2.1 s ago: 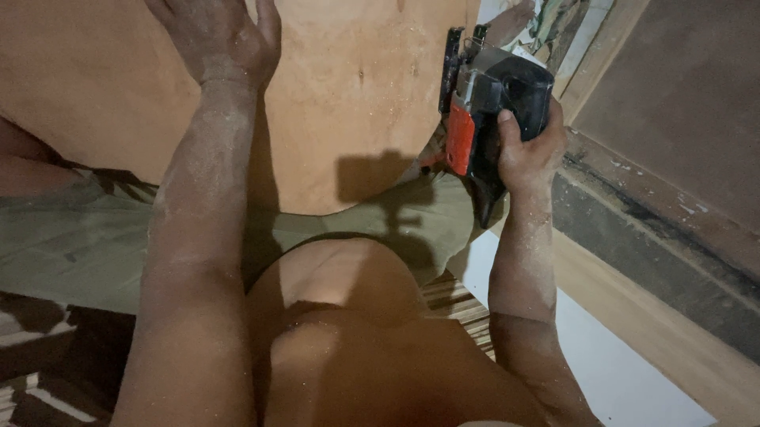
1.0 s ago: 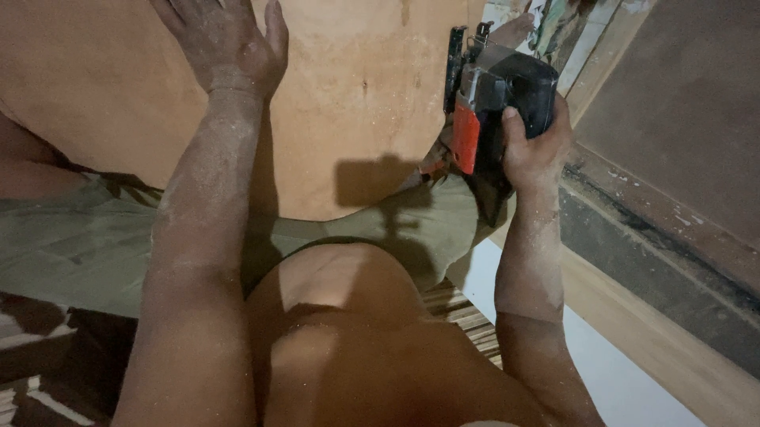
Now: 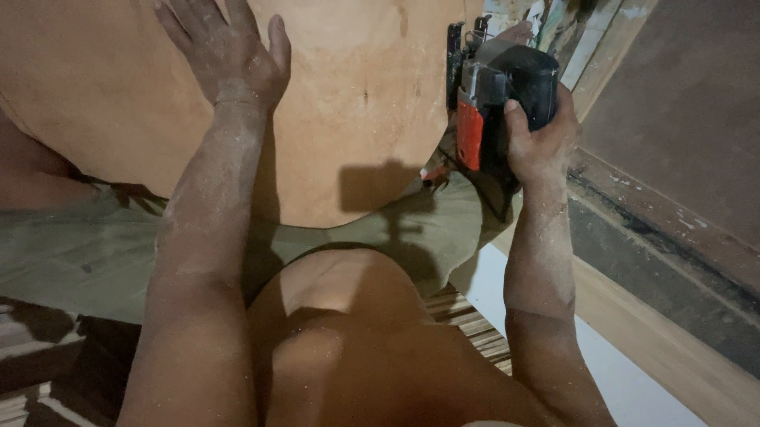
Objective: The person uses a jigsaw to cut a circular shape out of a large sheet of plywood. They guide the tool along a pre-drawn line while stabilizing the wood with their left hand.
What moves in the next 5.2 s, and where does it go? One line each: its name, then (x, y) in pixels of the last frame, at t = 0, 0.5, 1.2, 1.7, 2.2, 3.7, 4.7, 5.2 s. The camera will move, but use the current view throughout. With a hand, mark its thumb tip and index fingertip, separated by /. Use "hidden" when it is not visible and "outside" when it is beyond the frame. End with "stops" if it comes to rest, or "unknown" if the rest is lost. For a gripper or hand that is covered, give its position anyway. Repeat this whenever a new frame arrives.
black and orange jigsaw: (500, 104) (501, 95) (503, 81) (506, 71) (507, 59) (503, 24) outside outside
plywood sheet with drawn circle: (287, 74) (287, 77) (287, 74) (287, 72) (288, 71) (241, 32) stops
right hand: (513, 103)/(546, 76) (514, 94)/(546, 66) (517, 81)/(550, 52) (519, 72)/(548, 44) (521, 61)/(554, 27) (516, 24)/outside outside outside

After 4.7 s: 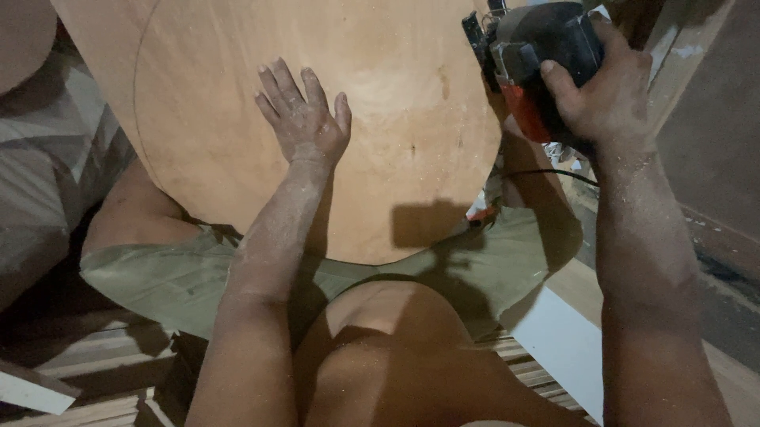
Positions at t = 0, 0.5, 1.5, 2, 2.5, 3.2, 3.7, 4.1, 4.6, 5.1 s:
black and orange jigsaw: (537, 63) (533, 48) (540, 27) (537, 18) (535, 10) outside outside outside outside outside
plywood sheet with drawn circle: (311, 101) (311, 103) (310, 122) (310, 122) (310, 121) (312, 116) stops
left hand: (339, 92)/(305, 70) (341, 92)/(305, 69) (349, 93)/(315, 66) (351, 92)/(317, 63) (351, 92)/(318, 64) (351, 93)/(318, 65) (354, 95)/(322, 68) stops
right hand: (549, 63)/(586, 21) (546, 48)/(579, 8) (555, 23)/outside (550, 13)/outside (549, 3)/outside outside outside outside outside outside

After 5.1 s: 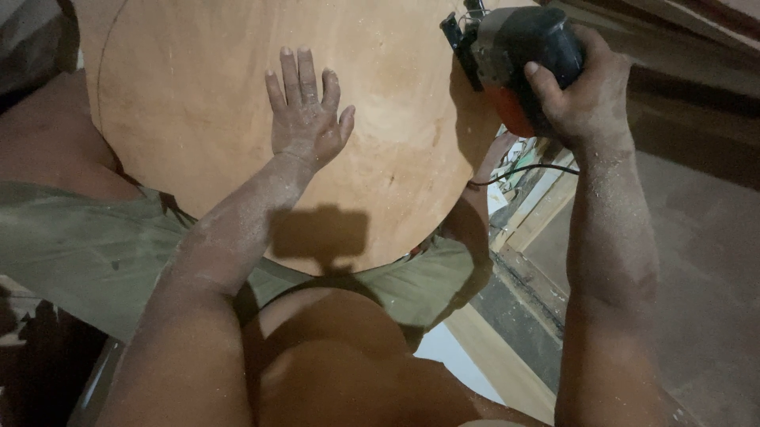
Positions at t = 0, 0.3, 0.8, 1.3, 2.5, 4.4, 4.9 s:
black and orange jigsaw: (519, 63) (521, 56) (519, 53) (515, 43) (506, 22) hidden outside
plywood sheet with drawn circle: (299, 110) (300, 113) (299, 115) (299, 114) (301, 107) (310, 90) (312, 89)
right hand: (534, 66)/(558, 29) (536, 60)/(559, 18) (533, 53)/(556, 16) (527, 44)/(551, 8) (523, 28)/outside unknown

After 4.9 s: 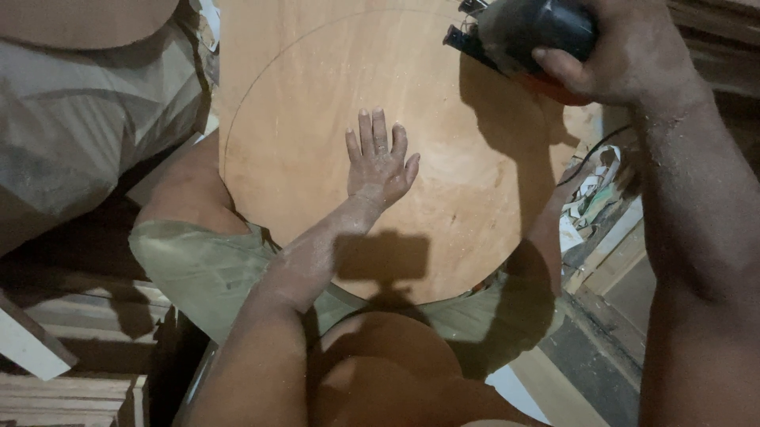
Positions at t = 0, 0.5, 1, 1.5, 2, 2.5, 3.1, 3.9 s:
black and orange jigsaw: (530, 39) (526, 33) (521, 27) (510, 30) (480, 37) (461, 26) (461, 18) (479, 38)
plywood sheet with drawn circle: (384, 136) (381, 137) (378, 139) (377, 140) (385, 141) (381, 149) (379, 150) (375, 150)
left hand: (416, 156)/(397, 127) (418, 159)/(401, 127) (421, 157)/(404, 127) (421, 157)/(405, 126) (417, 152)/(400, 123) (416, 146)/(393, 115) (417, 145)/(394, 113) (249, 99)/(214, 111)
right hand: (549, 55)/outside (546, 48)/outside (539, 45)/outside (519, 35)/outside (485, 24)/outside outside outside (489, 11)/outside

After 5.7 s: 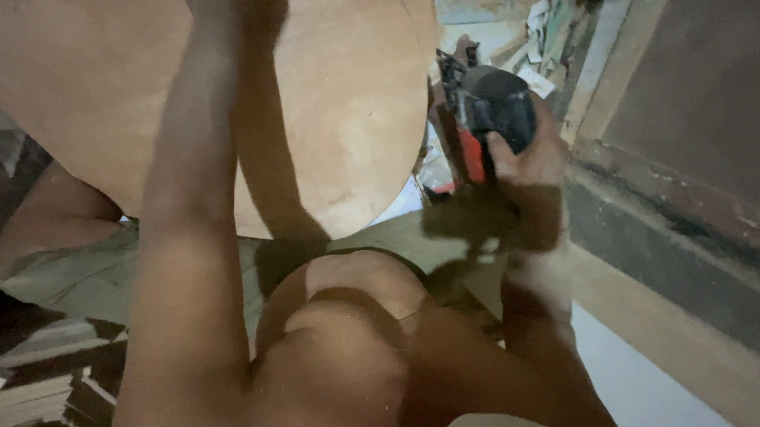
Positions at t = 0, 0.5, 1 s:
black and orange jigsaw: (484, 116) (453, 148) (454, 142)
plywood sheet with drawn circle: hidden (237, 110) (272, 124)
right hand: (498, 132)/(541, 97) (458, 153)/(492, 118) (460, 147)/(496, 115)

